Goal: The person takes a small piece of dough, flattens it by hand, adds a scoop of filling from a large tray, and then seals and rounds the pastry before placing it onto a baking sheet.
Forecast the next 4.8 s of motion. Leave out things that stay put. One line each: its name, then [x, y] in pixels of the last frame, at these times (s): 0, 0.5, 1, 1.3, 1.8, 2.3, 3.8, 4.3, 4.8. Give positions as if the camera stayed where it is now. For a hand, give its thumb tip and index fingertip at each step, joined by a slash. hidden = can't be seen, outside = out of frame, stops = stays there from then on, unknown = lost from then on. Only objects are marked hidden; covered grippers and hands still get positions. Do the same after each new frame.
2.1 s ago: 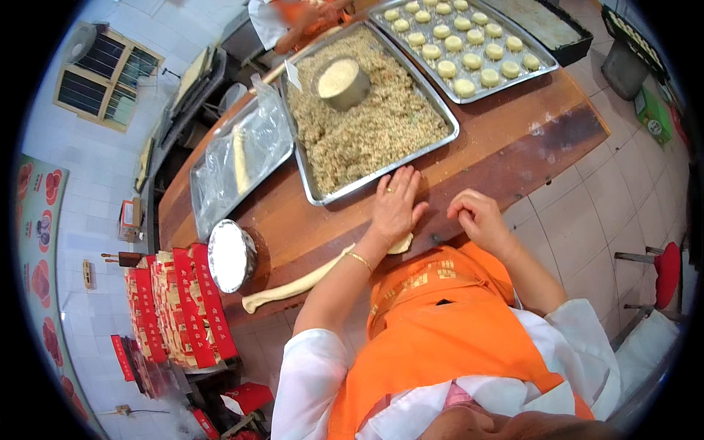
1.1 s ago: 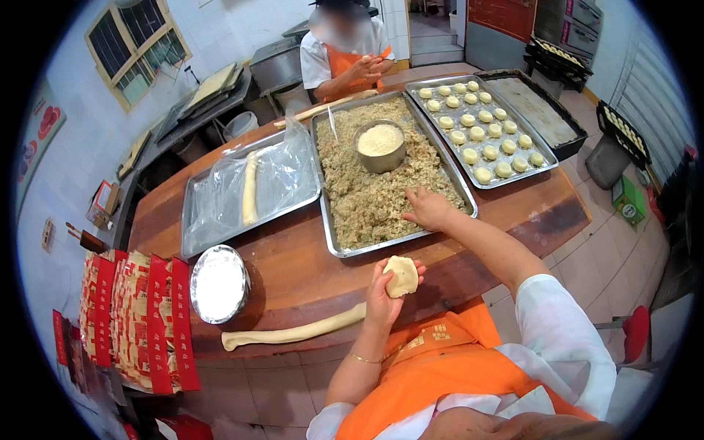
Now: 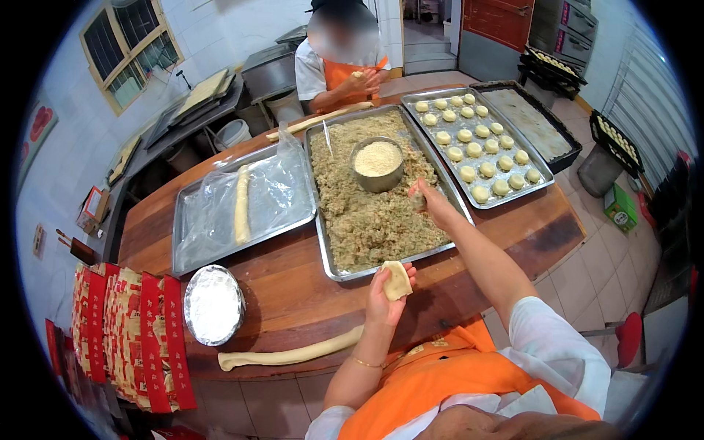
dough piece / round pastry: [396, 279] [393, 268] [396, 236] [394, 231] [387, 224] [385, 230] [395, 226] [390, 232] [385, 227]
scoop of filling: [417, 200] [419, 201] [393, 221] [393, 223] [392, 222] [388, 229] hidden hidden hidden
left hand: [385, 269]/[396, 261] [383, 255]/[392, 249] [378, 217]/[389, 209] [379, 215]/[389, 208] [361, 216]/[385, 203] [363, 214]/[381, 213] [377, 210]/[390, 210] [378, 215]/[388, 214] [372, 211]/[382, 212]
right hand: [416, 181]/[408, 195] [422, 176]/[419, 199] [394, 226]/[386, 211] [402, 225]/[395, 213] [400, 223]/[399, 214] [395, 231]/[386, 214] [394, 228]/[387, 205] [392, 234]/[378, 214] [388, 227]/[378, 197]

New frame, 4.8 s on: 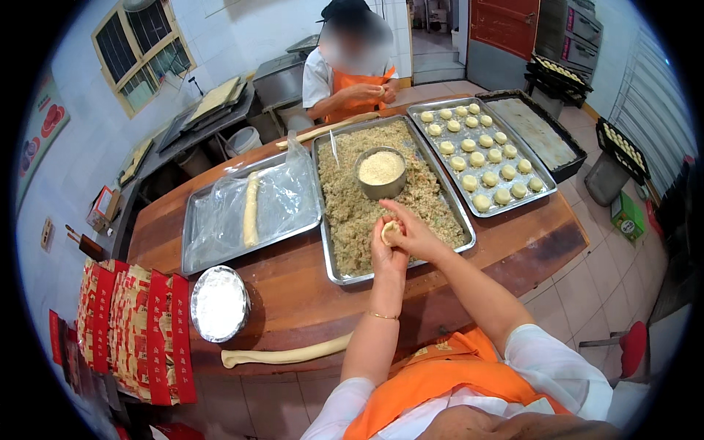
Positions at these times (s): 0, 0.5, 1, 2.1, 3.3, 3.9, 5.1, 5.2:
dough piece / round pastry: [389, 232] [394, 236] [393, 238] [411, 259] [413, 287] stops
left hand: [377, 217]/[387, 218] [384, 217]/[393, 213] [380, 219]/[396, 224] [384, 249]/[412, 238] [381, 278]/[404, 256] [402, 292]/[413, 261] [402, 293]/[414, 268] [395, 291]/[408, 267]
right hand: [391, 233]/[382, 203] [396, 235]/[385, 207] [396, 237]/[381, 212] [393, 264]/[382, 250] [403, 290]/[376, 278] [418, 284]/[385, 283] [419, 278]/[389, 287] [417, 277]/[381, 288]

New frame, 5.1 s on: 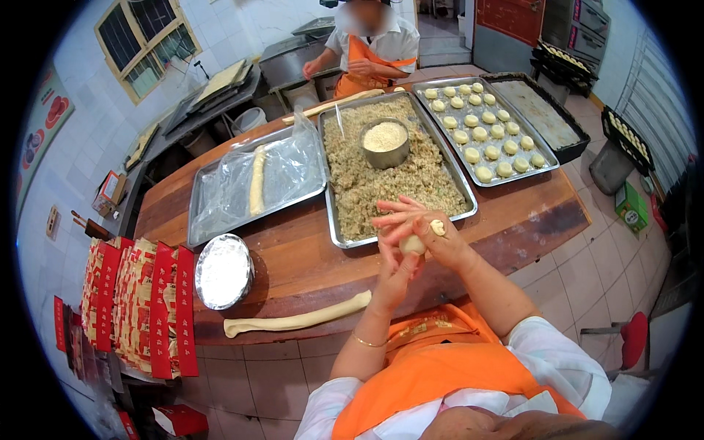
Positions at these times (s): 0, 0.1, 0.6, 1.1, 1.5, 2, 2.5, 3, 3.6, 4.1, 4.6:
dough piece / round pastry: [412, 244] [410, 247] [410, 250] [405, 247] [393, 246] [392, 247] [399, 255] [409, 282] [413, 284] [422, 282] [424, 287]
small dough scrap: hidden hidden hidden hidden [415, 234] [424, 243] [430, 250] [436, 256] [440, 284] stops
left hand: [401, 248]/[414, 228] [394, 248]/[408, 228] [402, 258]/[413, 241] [382, 236]/[408, 233] [375, 238]/[393, 228] [371, 239]/[398, 229] [386, 237]/[411, 235] [421, 291]/[412, 272] [412, 252]/[411, 242] [397, 244]/[408, 240] [417, 260]/[409, 239]
right hand: [417, 230]/[388, 243] [415, 227]/[380, 243] [410, 239]/[381, 250] [398, 241]/[403, 229] [415, 239]/[415, 231] [418, 242]/[413, 234] [418, 253]/[415, 246] [436, 260]/[434, 255] [454, 274]/[451, 260] [410, 303]/[410, 280] [439, 282]/[441, 259]

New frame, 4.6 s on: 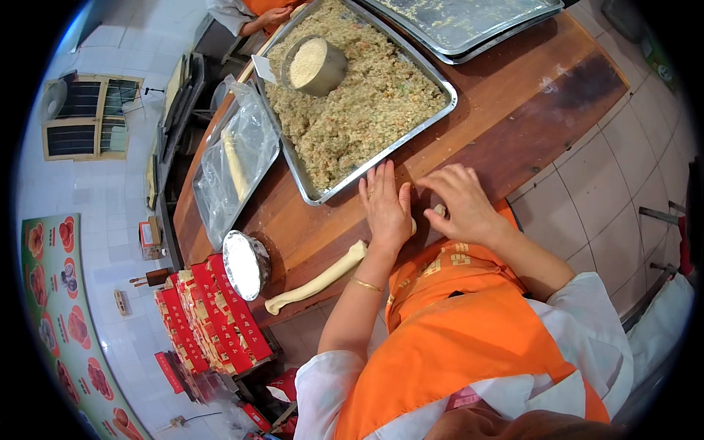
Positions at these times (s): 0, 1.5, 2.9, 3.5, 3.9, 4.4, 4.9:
dough piece / round pastry: [412, 227] [409, 221] [453, 41] [450, 37] stops
left hand: [406, 185]/[388, 162] [424, 227]/[392, 201] [344, 215]/[361, 205] [340, 224]/[349, 216] [350, 274]/[329, 257] [360, 263]/[350, 255] [359, 247]/[354, 244]
right hand: [432, 213]/[425, 184] [435, 207]/[425, 193] [454, 53]/[443, 34] [451, 38]/[436, 14] [385, 186]/[378, 183] [363, 261]/[359, 248] [361, 254]/[370, 248]

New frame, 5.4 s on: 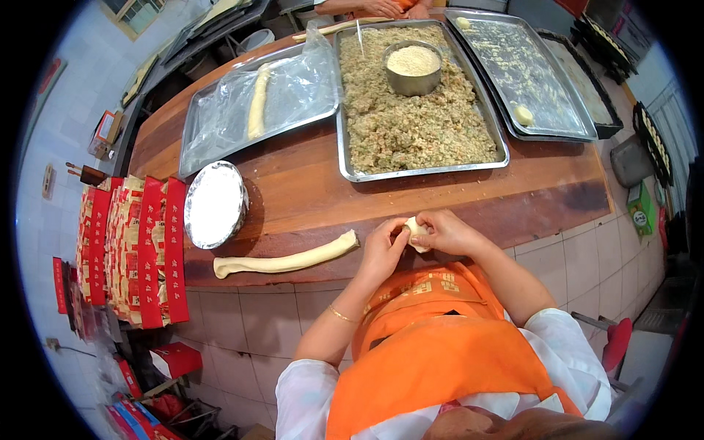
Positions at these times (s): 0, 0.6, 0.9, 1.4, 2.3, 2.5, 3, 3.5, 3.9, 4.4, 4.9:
long dough rope: [288, 262] [288, 262] [288, 262] [288, 262] [288, 262] [288, 262] [288, 262] [297, 252] [287, 254] [277, 261] [343, 250]
flattened dough piece: [417, 233] [412, 237] [417, 234] [409, 238] [410, 255] [408, 248] [407, 236] [414, 234] [453, 220] [459, 221] [459, 221]
small dough scrap: [451, 237] [442, 236] [428, 222] [421, 223] hidden hidden hidden hidden hidden hidden hidden
left hand: [408, 232]/[408, 223] [400, 236]/[398, 226] [407, 238]/[414, 224] [406, 241]/[399, 234] [432, 225]/[447, 195] [428, 214]/[441, 182] [365, 224]/[362, 196] [233, 268]/[227, 249] [230, 264]/[224, 257] [212, 251]/[218, 252] [254, 247]/[251, 240]
right hand: [416, 239]/[417, 233] [447, 241]/[447, 232] [432, 225]/[435, 220] [426, 227]/[430, 221] [474, 212]/[474, 197] [472, 207]/[472, 192] [430, 238]/[423, 220] [424, 239]/[420, 217] [456, 222]/[454, 205] [337, 253]/[339, 245] [430, 237]/[430, 225]

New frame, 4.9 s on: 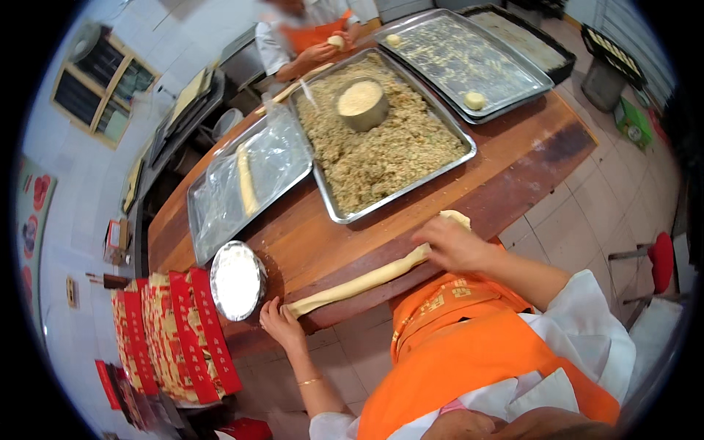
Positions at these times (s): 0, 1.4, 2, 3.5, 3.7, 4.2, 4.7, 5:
flattened dough piece: [456, 220] [447, 226] [425, 218] [406, 216] [398, 209] [393, 149] [392, 142] [391, 134]
scoop of filling: hidden hidden hidden [415, 123] [412, 123] [392, 134] [399, 144] [395, 130]
left hand: [283, 305]/[278, 300] [445, 228]/[446, 215] [419, 218]/[423, 206] [398, 213]/[404, 199] [391, 204]/[399, 191] [378, 142]/[386, 137] [391, 141]/[397, 138] [366, 133]/[385, 120]
right hand: [430, 246]/[425, 235] [451, 156]/[445, 151] [412, 155]/[420, 146] [413, 99]/[414, 120] [408, 103]/[415, 126] [393, 144]/[382, 126] [403, 147]/[398, 137] [397, 136]/[395, 128]

